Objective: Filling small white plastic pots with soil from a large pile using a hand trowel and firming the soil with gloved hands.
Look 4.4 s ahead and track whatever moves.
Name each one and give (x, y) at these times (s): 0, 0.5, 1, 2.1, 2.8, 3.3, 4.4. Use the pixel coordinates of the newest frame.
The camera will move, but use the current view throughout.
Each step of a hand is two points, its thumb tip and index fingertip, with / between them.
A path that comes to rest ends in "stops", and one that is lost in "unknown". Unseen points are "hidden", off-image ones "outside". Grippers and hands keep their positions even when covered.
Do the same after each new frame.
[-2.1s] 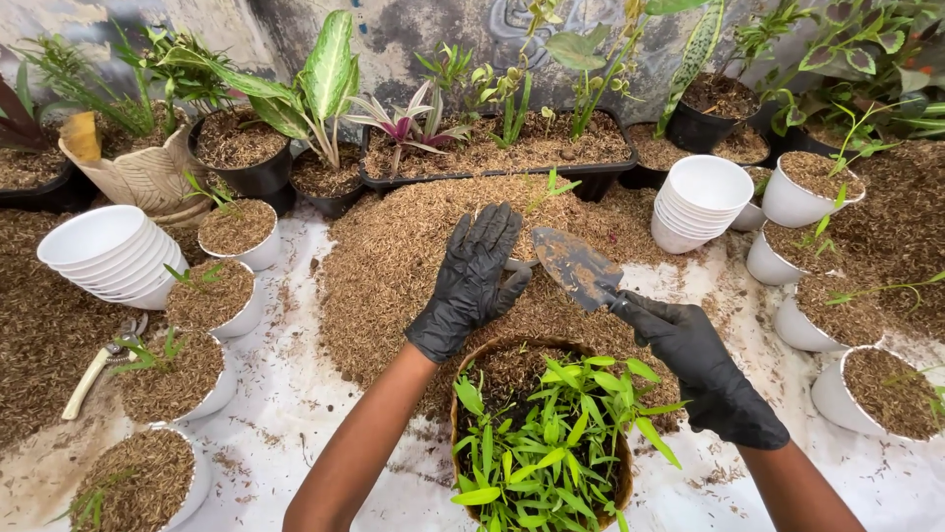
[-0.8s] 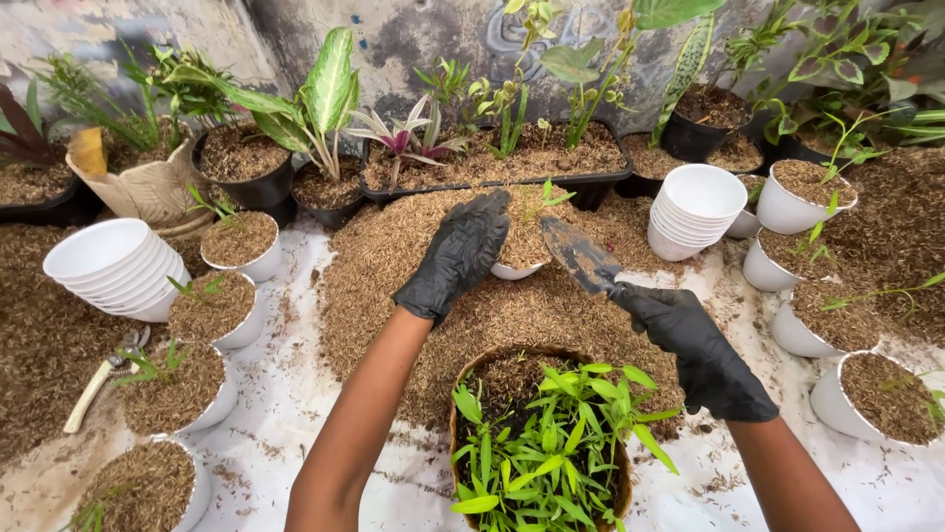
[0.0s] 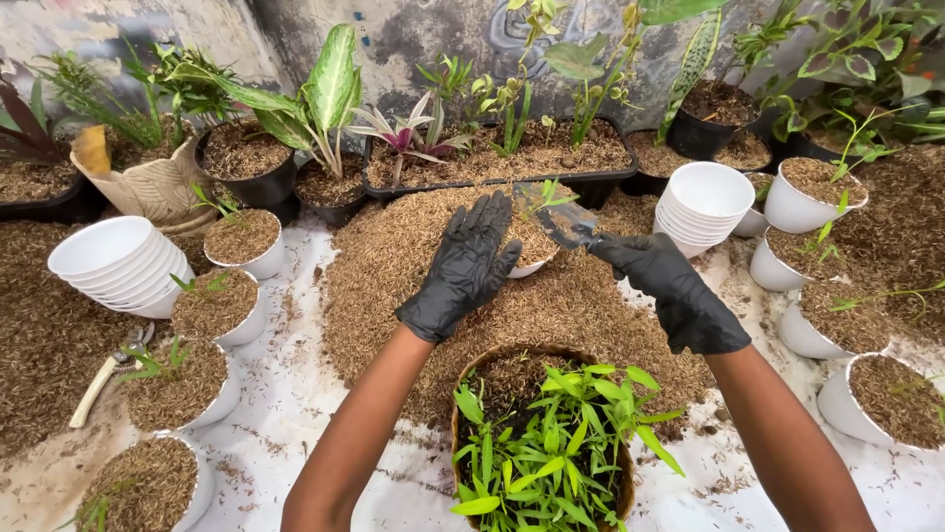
metal hand trowel: (569, 223) (584, 250) (570, 279) (583, 265) (587, 270) stops
small white pot with seedling: (527, 239) (527, 239) (527, 239) (527, 239) (527, 239) (527, 239) (508, 244)
left hand: (521, 249)/(514, 202) (541, 276)/(515, 216) (539, 280)/(512, 219) (531, 266)/(522, 215) (513, 266)/(499, 218) (508, 263)/(490, 216) (489, 245)/(473, 237)
right hand: (598, 243)/(601, 243) (616, 281)/(620, 282) (605, 305)/(604, 299) (617, 298)/(614, 305) (624, 305)/(622, 305) (620, 305)/(619, 304) (616, 311)/(614, 315)

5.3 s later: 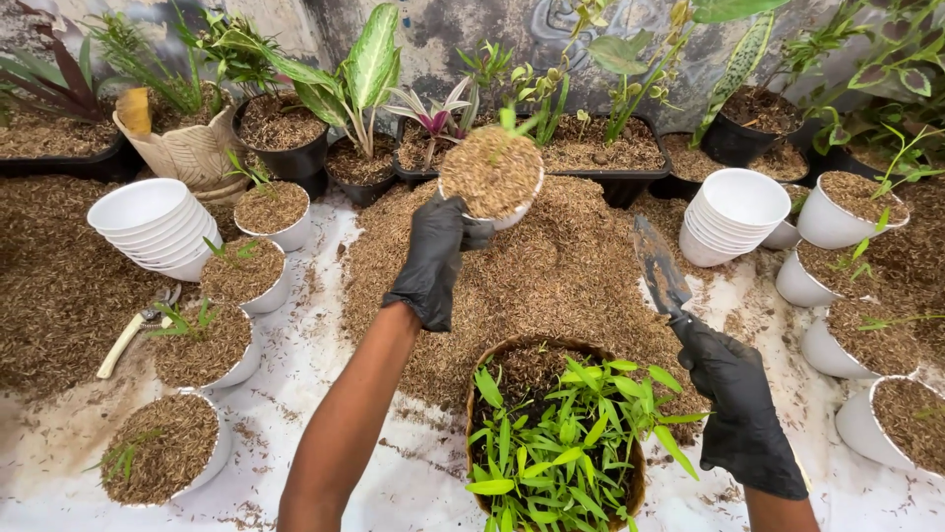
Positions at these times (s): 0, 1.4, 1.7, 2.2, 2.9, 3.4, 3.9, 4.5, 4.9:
metal hand trowel: (664, 276) (682, 306) stops
small white pot with seedling: (492, 177) (337, 216) (340, 212) (356, 215) (333, 220) (328, 230) (325, 233) (338, 220) (337, 219)
left hand: (467, 207)/(454, 195) (320, 232)/(300, 216) (323, 229)/(306, 212) (340, 230)/(314, 218) (312, 231)/(307, 223) (315, 251)/(322, 246) (314, 254)/(313, 249) (322, 236)/(314, 242) (321, 234)/(318, 235)
right hand: (686, 325)/(677, 317) (690, 329)/(692, 345) stops

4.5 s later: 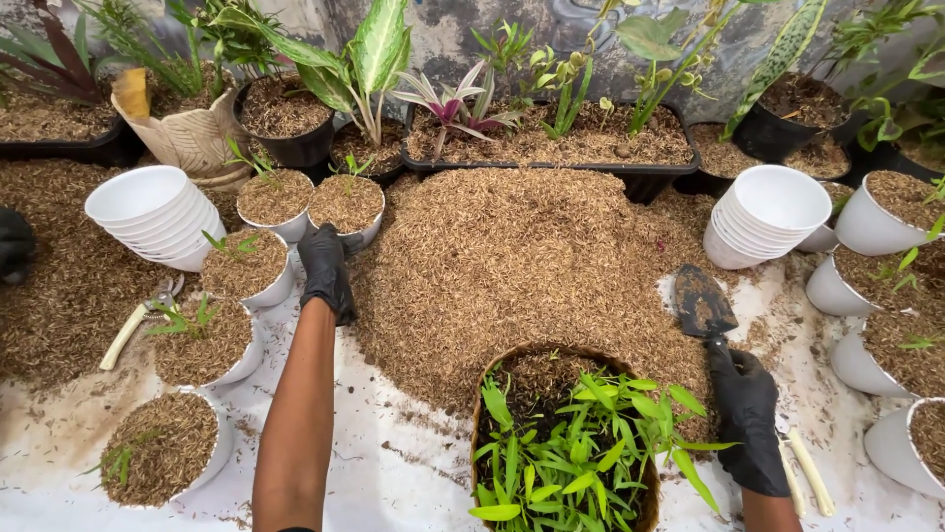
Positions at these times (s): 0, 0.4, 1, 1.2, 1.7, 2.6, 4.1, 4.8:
metal hand trowel: (706, 309) (706, 308) (708, 308) (708, 308) (707, 310) (707, 308) (580, 253) (624, 252)
left hand: (329, 227)/(321, 233) (328, 225)/(325, 225) (316, 233)/(329, 232) (337, 266)/(336, 257) (382, 296)/(373, 284) (413, 246)/(394, 239) (409, 279)/(393, 267) (526, 206)/(486, 181)
right hand: (714, 337)/(714, 355) (715, 339)/(718, 356) (716, 338)/(717, 356) (717, 340)/(716, 356) (704, 344)/(717, 355) (708, 342)/(718, 352) (618, 283)/(610, 300) (670, 296)/(655, 300)

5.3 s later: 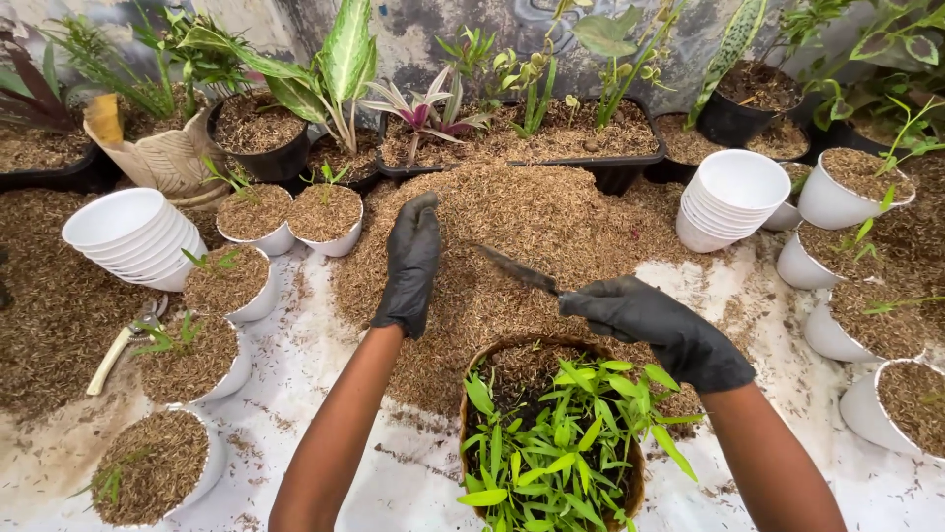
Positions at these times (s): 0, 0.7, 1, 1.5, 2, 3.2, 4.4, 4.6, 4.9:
metal hand trowel: (523, 273) (613, 266) (626, 270) (542, 321) (563, 311) (636, 304) (711, 458) (702, 447) (689, 358)
left hand: (432, 207)/(436, 189) (502, 292)/(503, 253) (509, 327)/(511, 260) (448, 286)/(442, 246) (505, 324)/(468, 250) (510, 305)/(505, 253) (495, 295)/(505, 259) stops
right hand: (566, 296)/(566, 313) (647, 289)/(628, 301) (670, 304)/(645, 315) (597, 325)/(603, 341) (614, 318)/(611, 332) (683, 332)/(671, 342) (751, 486)/(764, 473) (743, 463)/(758, 459) (714, 373)/(744, 370)

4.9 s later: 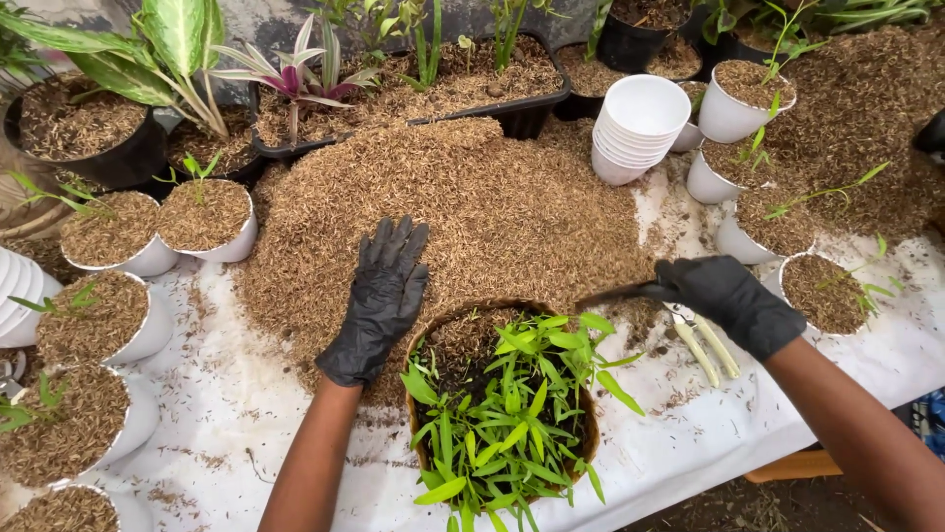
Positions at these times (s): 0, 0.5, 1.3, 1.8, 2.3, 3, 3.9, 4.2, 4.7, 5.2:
metal hand trowel: (623, 294) (648, 244) (605, 257) (662, 330) (665, 237) (638, 239) (657, 226) (622, 226) (599, 170) (604, 231)
right hand: (647, 303)/(673, 295) (680, 259)/(709, 254) (621, 261)/(649, 254) (697, 332)/(718, 318) (684, 249)/(693, 261) (632, 262)/(631, 268) (658, 241)/(664, 240) (615, 249)/(622, 245) (624, 205)/(634, 190) (611, 259)/(622, 252)

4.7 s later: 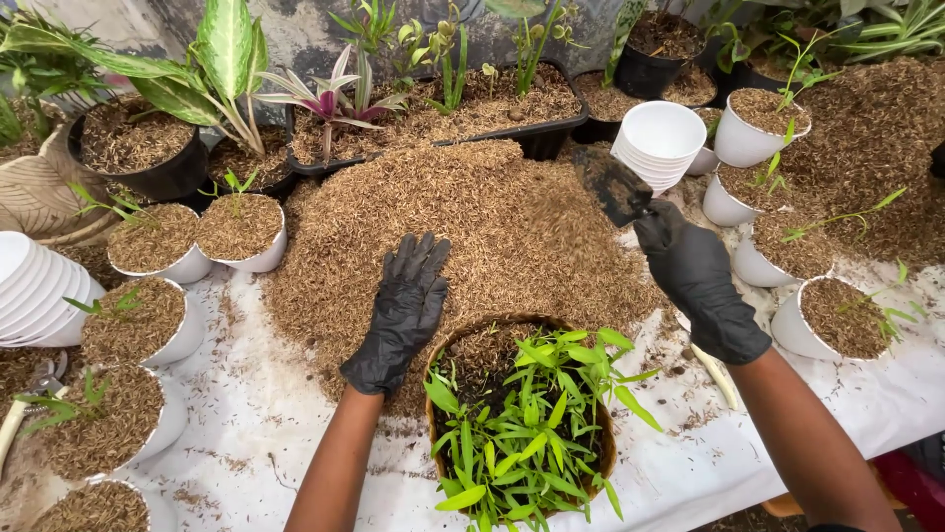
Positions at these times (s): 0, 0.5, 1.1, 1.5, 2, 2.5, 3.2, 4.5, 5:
metal hand trowel: (619, 191) (624, 249) (678, 314) (631, 292) (629, 225) (676, 286) hidden hidden hidden
left hand: (444, 284)/(449, 246) (444, 284)/(451, 247) (444, 284)/(450, 248) (445, 283)/(450, 248) (444, 284)/(450, 247) (444, 286)/(451, 247) (444, 284)/(444, 244) (440, 252)/(425, 202) (482, 282)/(471, 225)
right hand: (643, 224)/(653, 210) (631, 275)/(641, 270) (678, 347)/(683, 351) (615, 307)/(617, 309) (627, 254)/(637, 242) (689, 308)/(705, 316) (596, 303)/(601, 301) (463, 278)/(452, 264) (497, 258)/(487, 238)

